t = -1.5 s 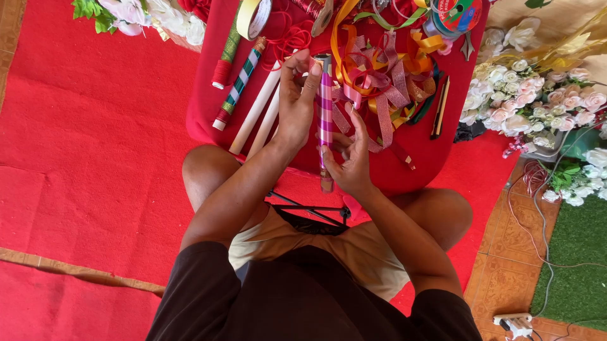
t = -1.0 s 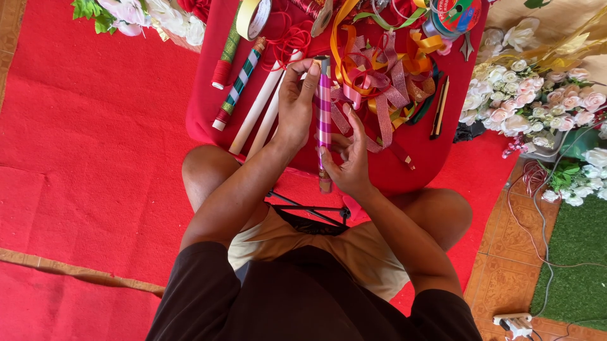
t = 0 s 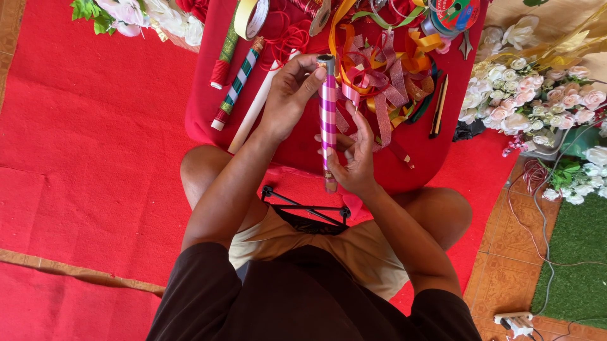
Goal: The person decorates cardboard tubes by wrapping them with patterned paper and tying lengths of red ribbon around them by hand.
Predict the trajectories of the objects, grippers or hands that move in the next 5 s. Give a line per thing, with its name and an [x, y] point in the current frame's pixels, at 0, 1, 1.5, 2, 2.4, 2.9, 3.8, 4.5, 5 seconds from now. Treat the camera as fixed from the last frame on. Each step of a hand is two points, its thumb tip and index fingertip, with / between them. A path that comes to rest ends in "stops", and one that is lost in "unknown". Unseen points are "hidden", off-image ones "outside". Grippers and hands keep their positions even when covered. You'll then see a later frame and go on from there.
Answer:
pink and purple striped tube: [328, 121] [328, 124] [328, 126] [327, 127] [333, 132] [350, 143] [360, 147] stops
left hand: [322, 71]/[327, 65] [323, 76]/[323, 65] [326, 78]/[325, 62] [328, 78]/[326, 67] [333, 83]/[329, 71] [354, 99]/[349, 84] [362, 112]/[356, 95] stops
right hand: [327, 150]/[353, 114] [328, 152]/[353, 115] [326, 154]/[349, 116] [325, 156]/[347, 116] [358, 132]/[368, 109] [379, 129]/[377, 115] [370, 122]/[371, 117] [366, 127]/[368, 124] [365, 123]/[367, 120]

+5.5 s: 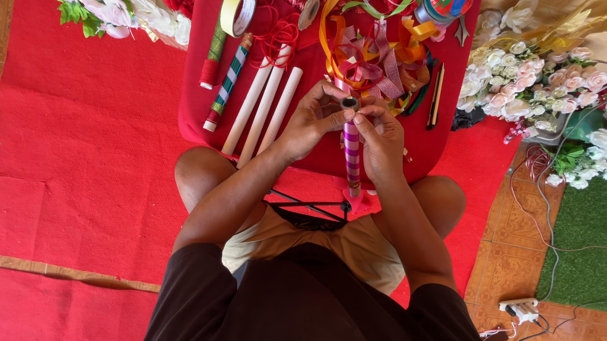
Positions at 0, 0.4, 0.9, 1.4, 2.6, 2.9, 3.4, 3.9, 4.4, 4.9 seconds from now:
pink and purple striped tube: [352, 147] [352, 147] [353, 147] [347, 151] [332, 131] [330, 132] [329, 136] [328, 143] [326, 146] [327, 134]
left hand: [353, 111]/[348, 95] [354, 111]/[348, 96] [354, 112]/[349, 95] [353, 117]/[350, 98] [317, 84]/[316, 69] [317, 86]/[319, 69] [318, 89]/[320, 71] [316, 95]/[321, 75] [313, 99]/[321, 77] [316, 84]/[313, 65]
right hand: [355, 117]/[360, 114] [356, 115]/[362, 113] [358, 115]/[373, 99] [356, 116]/[362, 87] [333, 144]/[328, 121] [331, 147]/[325, 125] [330, 152]/[323, 132] [329, 156]/[321, 139] [330, 159]/[321, 146] [324, 149]/[325, 128]

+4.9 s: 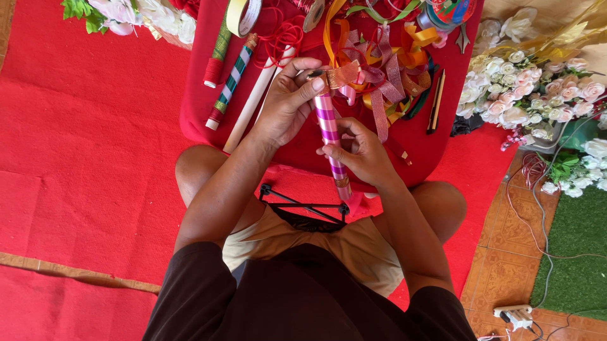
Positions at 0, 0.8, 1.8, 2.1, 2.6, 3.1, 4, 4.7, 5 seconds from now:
pink and purple striped tube: [330, 134] [335, 145] [337, 143] [337, 144] [332, 135] [333, 137] [331, 150] [328, 158] [325, 164]
left hand: [320, 83]/[318, 65] [317, 110]/[323, 76] [323, 111]/[326, 78] [324, 107]/[326, 76] [321, 87]/[316, 63] [325, 100]/[321, 71] [319, 128]/[322, 87] [312, 137]/[321, 97] [311, 150]/[323, 104]
right hand: [326, 148]/[327, 128] [341, 157]/[322, 141] [336, 157]/[328, 148] [343, 156]/[335, 141] [337, 142]/[325, 129] [332, 150]/[327, 134] [339, 167]/[325, 149] [337, 174]/[318, 156] [334, 183]/[319, 165]

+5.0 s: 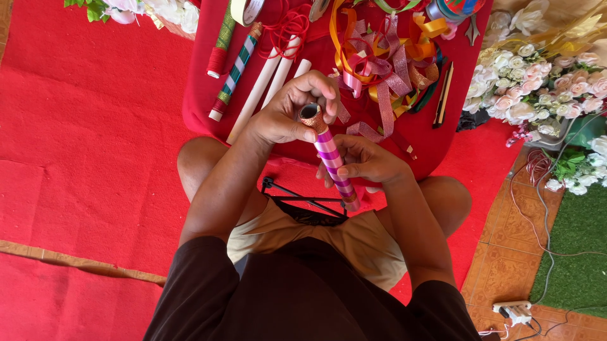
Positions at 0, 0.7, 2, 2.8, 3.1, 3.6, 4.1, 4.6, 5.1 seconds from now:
pink and purple striped tube: [330, 156] [335, 144] [339, 120] [381, 117] [357, 110] [325, 93] [329, 95] [310, 90] [299, 93]
left hand: [317, 142]/[330, 95] [320, 122]/[343, 60] [330, 73]/[329, 68] [363, 157]/[357, 134] [347, 147]/[347, 117] [320, 122]/[329, 107] [325, 122]/[332, 108] [317, 115]/[321, 103] [314, 113]/[311, 101]
right hand: [339, 176]/[324, 157] [345, 162]/[329, 145] [326, 133]/[339, 109] [361, 120]/[394, 106] [366, 127]/[375, 116] [366, 135]/[357, 137] [348, 142]/[341, 138] [321, 159]/[339, 138] [339, 142]/[350, 129]

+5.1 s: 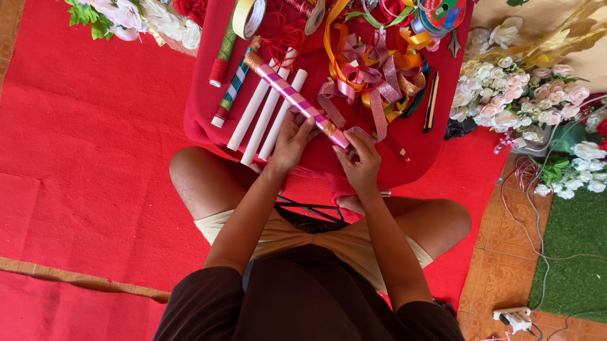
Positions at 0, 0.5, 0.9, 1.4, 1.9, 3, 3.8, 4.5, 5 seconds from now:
pink and purple striped tube: [297, 100] [296, 100] [295, 103] [295, 101] [306, 103] [352, 128] [319, 131] stops
left hand: [311, 119]/[308, 109] [312, 119]/[307, 110] [310, 119]/[305, 109] [311, 119]/[306, 109] [316, 125]/[315, 115] [309, 131]/[320, 146] [289, 122]/[303, 141] stops
right hand: [336, 146]/[346, 133] [337, 146]/[345, 135] [333, 148]/[346, 130] [335, 147]/[342, 136] [349, 161]/[346, 134] [345, 139]/[346, 132] [309, 135]/[319, 129] [358, 102]/[363, 92] [349, 108]/[355, 91]

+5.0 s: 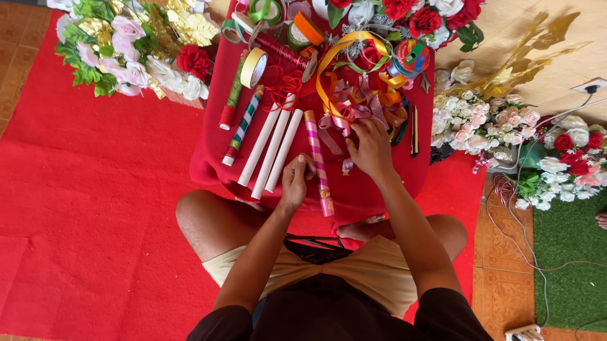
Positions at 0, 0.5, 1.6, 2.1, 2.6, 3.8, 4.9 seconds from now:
long thin red cord: hidden hidden [485, 145] [529, 136] [526, 183] [392, 310] [304, 307]
tangle of pink and orange ribbons: [362, 104] [361, 104] [382, 147] [369, 137] [365, 132] [389, 190] [389, 190]
left hand: [302, 155]/[316, 172] [304, 155]/[318, 173] [399, 133]/[412, 128] [365, 94]/[376, 91] [343, 117]/[350, 102] [395, 334]/[401, 339] [260, 313]/[255, 307]
right hand: [347, 140]/[351, 126] [350, 139]/[352, 122] [600, 260]/[604, 221] unknown

